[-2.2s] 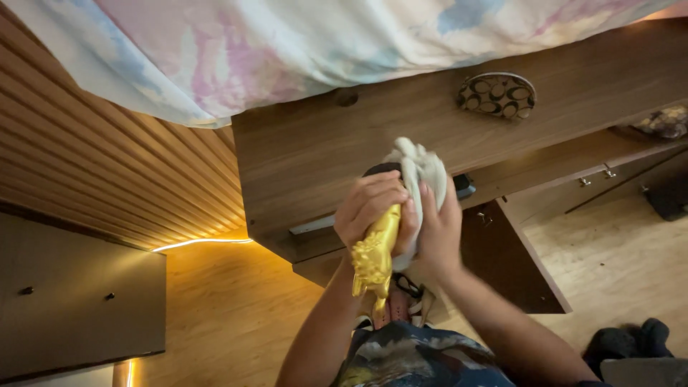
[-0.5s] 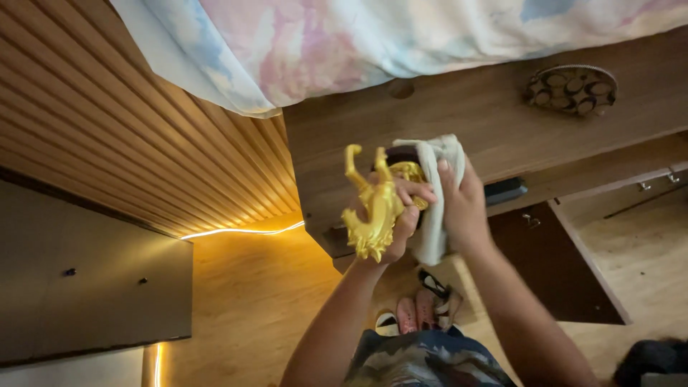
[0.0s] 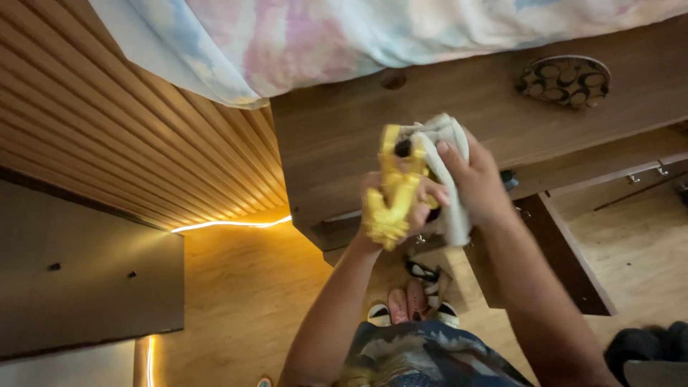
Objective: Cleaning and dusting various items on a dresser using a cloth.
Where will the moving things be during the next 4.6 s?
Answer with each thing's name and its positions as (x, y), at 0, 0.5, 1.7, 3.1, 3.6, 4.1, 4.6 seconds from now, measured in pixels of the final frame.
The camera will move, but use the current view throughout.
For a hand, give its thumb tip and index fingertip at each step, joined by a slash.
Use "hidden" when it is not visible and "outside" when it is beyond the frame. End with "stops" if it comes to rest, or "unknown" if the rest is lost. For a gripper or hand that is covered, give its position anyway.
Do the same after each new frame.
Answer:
golden horse statue on a dark round base: (400, 187) (457, 175) (406, 257) (517, 333) (510, 250) (541, 208) (586, 166)
white cleaning cloth: (445, 172) (496, 153) (476, 249) (518, 264) (518, 262) (517, 236) (574, 148)
left hand: (412, 191)/(418, 189) (488, 183)/(474, 172) (422, 233)/(390, 227) (562, 304)/(528, 275) (546, 235)/(516, 222) (544, 213)/(518, 192) (649, 179)/(593, 158)
right hand: (445, 144)/(433, 138) (494, 126)/(477, 122) (480, 256)/(482, 218) (539, 240)/(503, 222) (532, 227)/(510, 208) (533, 194)/(515, 185) (596, 124)/(579, 106)

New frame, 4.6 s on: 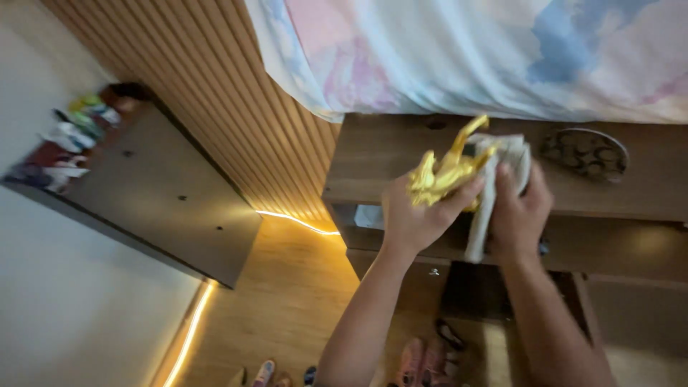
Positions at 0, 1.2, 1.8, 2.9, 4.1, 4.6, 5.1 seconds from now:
golden horse statue on a dark round base: (454, 172) (457, 32) (423, 60) (365, 79) (403, 142) (421, 142) (435, 157)
white cleaning cloth: (497, 183) outside (556, 9) (497, 38) (448, 93) (463, 93) (557, 104)
left hand: (481, 185)/(465, 171) outside (432, 18)/(450, 2) (329, 46)/(346, 55) (426, 106)/(427, 96) (437, 120)/(431, 118) (457, 145)/(447, 136)
right hand: (507, 167)/(507, 156) (619, 10)/outside outside (492, 86)/(501, 34) (453, 78)/(437, 76) (485, 80)/(464, 79) (603, 85)/(573, 85)

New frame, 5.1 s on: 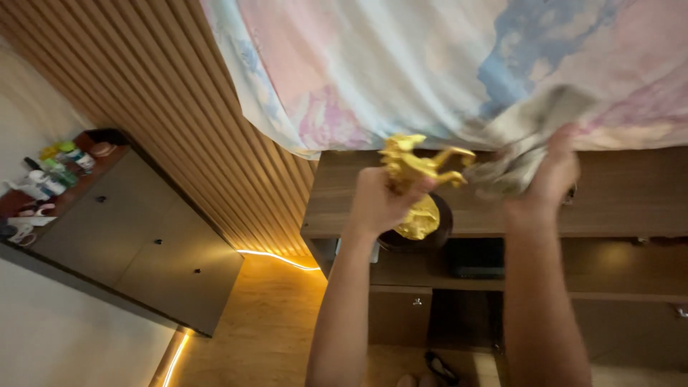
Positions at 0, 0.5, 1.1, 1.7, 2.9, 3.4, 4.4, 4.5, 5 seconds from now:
golden horse statue on a dark round base: (416, 191) (423, 179) (432, 185) (427, 183) (402, 183) (414, 185) (429, 190) stops
white cleaning cloth: (525, 140) (513, 183) (502, 192) (491, 201) (438, 216) (467, 210) (453, 223) stops
left hand: (435, 181)/(426, 171) (447, 172)/(436, 159) (451, 181)/(443, 170) (444, 187)/(435, 170) (425, 166)/(420, 175) (430, 164)/(427, 170) (419, 175)/(423, 180) (418, 175)/(424, 183) (414, 170)/(415, 190)
right hand: (563, 123)/(538, 123) (556, 169)/(532, 152) (503, 180)/(523, 161) (490, 184)/(499, 182) (469, 197)/(450, 190) (497, 184)/(481, 180) (438, 213)/(428, 195) (441, 216)/(429, 199) (444, 215)/(429, 205)

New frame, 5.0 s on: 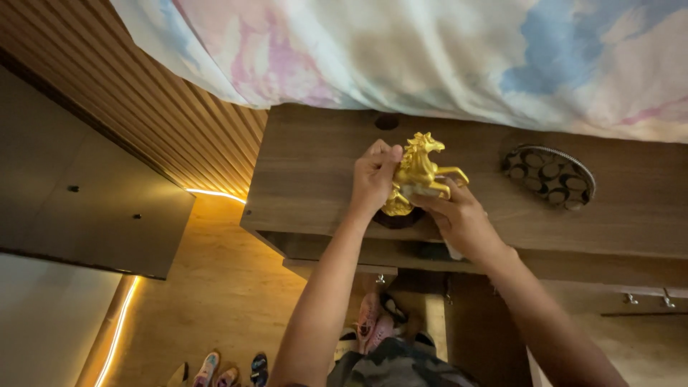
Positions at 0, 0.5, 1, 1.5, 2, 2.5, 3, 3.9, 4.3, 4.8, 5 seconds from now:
golden horse statue on a dark round base: (411, 178) (408, 180) (406, 179) (408, 180) (411, 182) (409, 178) (393, 178) (395, 174) (414, 170) (431, 183) (441, 184)
white cleaning cloth: (443, 220) (464, 207) (460, 212) (423, 209) (418, 217) (421, 215) (468, 221) (492, 227) (464, 211) (471, 234) (470, 221)
left hand: (401, 152)/(398, 174) (394, 149)/(393, 170) (392, 149)/(392, 171) (392, 150)/(394, 172) (376, 156)/(400, 165) (374, 150)/(395, 159) (366, 146)/(374, 159) (369, 145)/(383, 150) (380, 159)/(396, 165) (432, 185)/(412, 177) (446, 186)/(422, 176)
right hand: (428, 208)/(413, 195) (427, 209)/(405, 191) (424, 211)/(402, 190) (419, 224)/(404, 210) (413, 229)/(402, 213) (411, 235)/(406, 218) (462, 243)/(453, 223) (484, 247)/(475, 228) (457, 223)/(456, 196) (450, 195)/(447, 182) (438, 187)/(436, 173)

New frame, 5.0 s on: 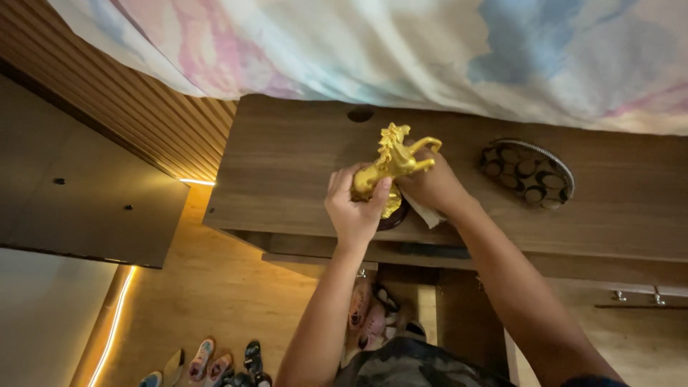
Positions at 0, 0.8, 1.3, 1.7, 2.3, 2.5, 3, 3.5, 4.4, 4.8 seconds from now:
golden horse statue on a dark round base: (387, 175) (387, 175) (385, 173) (386, 175) (403, 166) (396, 168) (394, 167) (393, 166) (418, 166) (421, 175)
white cleaning cloth: (425, 212) (421, 229) (410, 214) (388, 225) (360, 208) (376, 216) (387, 214) (314, 246) (466, 258) (459, 255)
left hand: (390, 178)/(369, 167) (389, 178)/(370, 168) (378, 178)/(372, 162) (377, 180)/(379, 170) (398, 187)/(384, 169) (396, 184)/(380, 171) (391, 178)/(381, 160) (392, 177)/(399, 146) (438, 145)/(429, 144) (445, 164)/(436, 160)
right hand: (393, 177)/(391, 163) (401, 182)/(400, 168) (400, 231)/(394, 216) (379, 243)/(370, 228) (355, 228)/(342, 200) (372, 238)/(355, 208) (376, 233)/(364, 210) (318, 270)/(304, 252) (459, 239)/(463, 213) (454, 200)/(451, 187)

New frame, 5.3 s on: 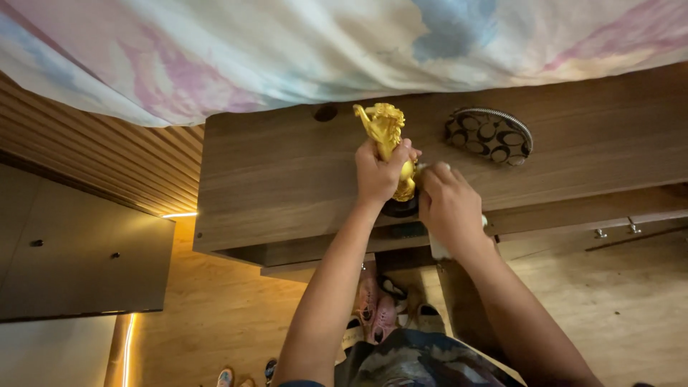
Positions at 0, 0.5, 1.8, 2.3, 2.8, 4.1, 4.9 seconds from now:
golden horse statue on a dark round base: (393, 155) (393, 154) (388, 156) (384, 150) (394, 148) (428, 161) (485, 136)
white cleaning cloth: (439, 239) (428, 231) (393, 209) (415, 222) (435, 220) (519, 236) (542, 169)
brown patterned zip pouch: (488, 135) (488, 135) (488, 135) (488, 135) (488, 135) (488, 135) (490, 105)
left hand: (406, 142)/(404, 142) (405, 142)/(404, 143) (405, 154)/(401, 151) (401, 144)/(401, 143) (422, 152)/(395, 140) (430, 178)/(434, 146) (470, 141)/(493, 128)
right hand: (427, 190)/(424, 182) (425, 199)/(426, 189) (372, 219)/(371, 215) (412, 208)/(412, 203) (431, 192)/(438, 183) (500, 187)/(501, 175) (508, 133)/(537, 126)

